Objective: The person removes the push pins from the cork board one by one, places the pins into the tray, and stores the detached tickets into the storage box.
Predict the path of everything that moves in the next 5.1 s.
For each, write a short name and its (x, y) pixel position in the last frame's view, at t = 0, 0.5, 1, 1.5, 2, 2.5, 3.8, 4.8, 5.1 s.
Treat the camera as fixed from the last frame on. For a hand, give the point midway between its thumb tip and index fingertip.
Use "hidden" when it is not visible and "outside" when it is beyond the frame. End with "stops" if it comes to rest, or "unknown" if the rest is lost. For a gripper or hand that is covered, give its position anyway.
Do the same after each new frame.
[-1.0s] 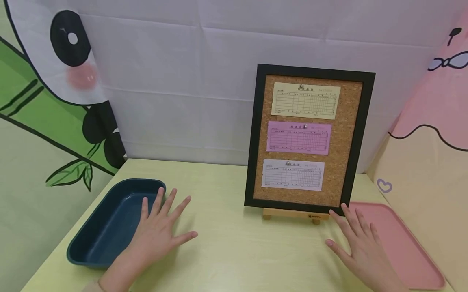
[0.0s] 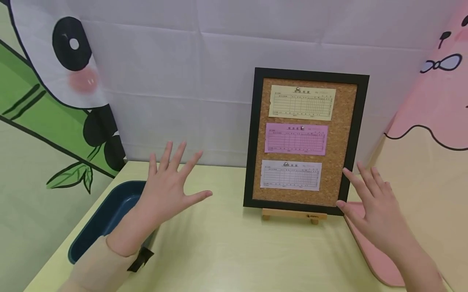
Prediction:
left hand: (200, 173) (223, 142) (245, 118) (263, 112) (267, 112) (269, 112) (266, 115) stops
right hand: (333, 186) (334, 144) (322, 101) (304, 86) (297, 86) (293, 88) stops

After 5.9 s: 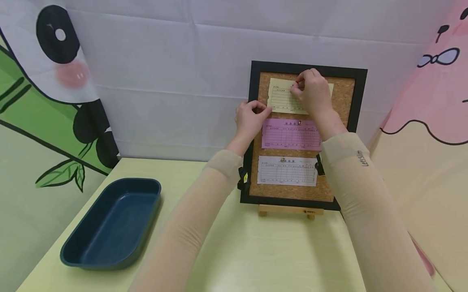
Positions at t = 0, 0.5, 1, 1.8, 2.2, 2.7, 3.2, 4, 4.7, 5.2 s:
yellow paper ticket: (298, 99) (298, 98) (292, 99) (265, 110) (258, 115) (243, 124) (214, 136) (164, 163) (131, 183) (117, 201)
metal push pin: (296, 82) (297, 81) (304, 85) (323, 94) (337, 102) (359, 118) (380, 141) (386, 178) (382, 194) (379, 202)
left hand: (262, 110) (262, 110) (254, 110) (227, 107) (217, 109) (199, 115) (169, 124) (123, 148) (95, 161) (90, 174)
right hand: (291, 84) (293, 83) (299, 86) (319, 92) (333, 101) (356, 118) (377, 142) (382, 179) (377, 196) (373, 205)

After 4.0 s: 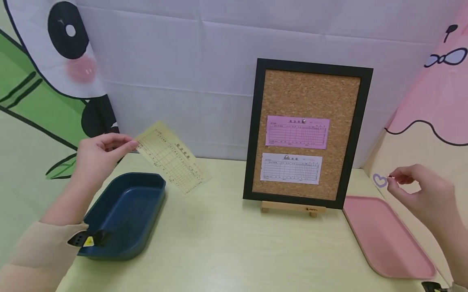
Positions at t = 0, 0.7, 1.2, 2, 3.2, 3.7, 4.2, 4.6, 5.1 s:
yellow paper ticket: (170, 157) (139, 177) (124, 194) (128, 210) (132, 217) stops
metal push pin: (389, 177) (384, 193) (382, 201) (374, 216) (367, 222) stops
left hand: (130, 143) (103, 155) (98, 167) (113, 185) (124, 191) (125, 184) (134, 166) (140, 155) (149, 149)
right hand: (385, 178) (380, 195) (376, 204) (367, 217) (360, 222) (366, 216) (382, 197) (383, 186) (383, 173)

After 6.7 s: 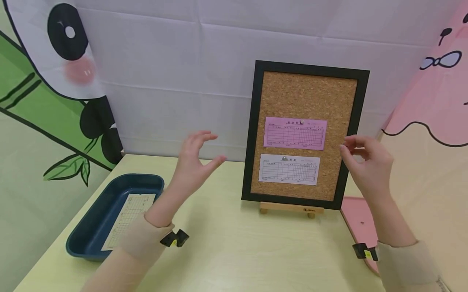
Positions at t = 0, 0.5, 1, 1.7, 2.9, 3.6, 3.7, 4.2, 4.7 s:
left hand: (216, 147) (239, 151) (251, 150) (259, 149) (259, 143) stops
right hand: (336, 144) (319, 134) (304, 126) (296, 124) stops

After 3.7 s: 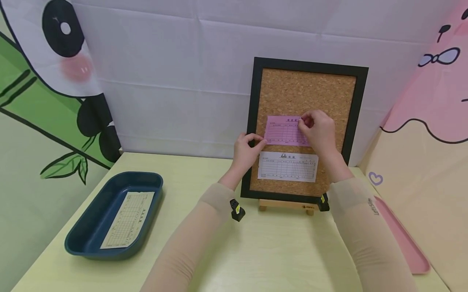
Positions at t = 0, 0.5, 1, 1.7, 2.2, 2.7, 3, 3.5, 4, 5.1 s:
pink paper ticket: (295, 131) (295, 131) (295, 131) (294, 131) (294, 131) (294, 131) (292, 132) (280, 129) (265, 144) (235, 155)
metal push pin: (301, 119) (301, 119) (301, 118) (301, 119) (301, 119) (303, 118) (306, 118) (311, 118) (323, 128) (363, 157)
left hand: (258, 141) (258, 141) (258, 141) (259, 141) (259, 141) (258, 141) (255, 141) (245, 139) (233, 137) (200, 139)
right hand: (295, 120) (295, 119) (295, 119) (295, 119) (296, 119) (298, 118) (300, 118) (307, 119) (318, 128) (360, 158)

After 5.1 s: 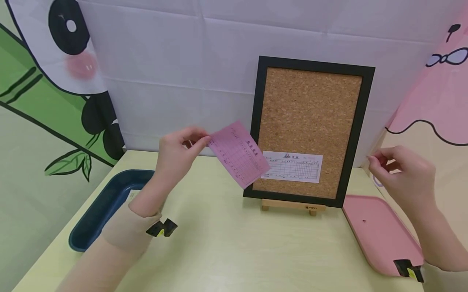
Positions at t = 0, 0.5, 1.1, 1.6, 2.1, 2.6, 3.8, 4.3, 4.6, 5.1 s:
pink paper ticket: (238, 154) (215, 160) (181, 161) (153, 172) (130, 185) (122, 204) (133, 216) stops
metal push pin: (369, 157) (378, 171) (381, 179) (381, 189) (378, 198) (378, 203) (369, 214) (363, 216) stops
left hand: (204, 138) (179, 140) (145, 142) (120, 151) (103, 161) (106, 173) (127, 187) (130, 190) (130, 189) (130, 185)
right hand: (366, 158) (375, 173) (377, 183) (377, 191) (373, 200) (373, 203) (360, 215) (356, 216) (355, 216) (361, 214)

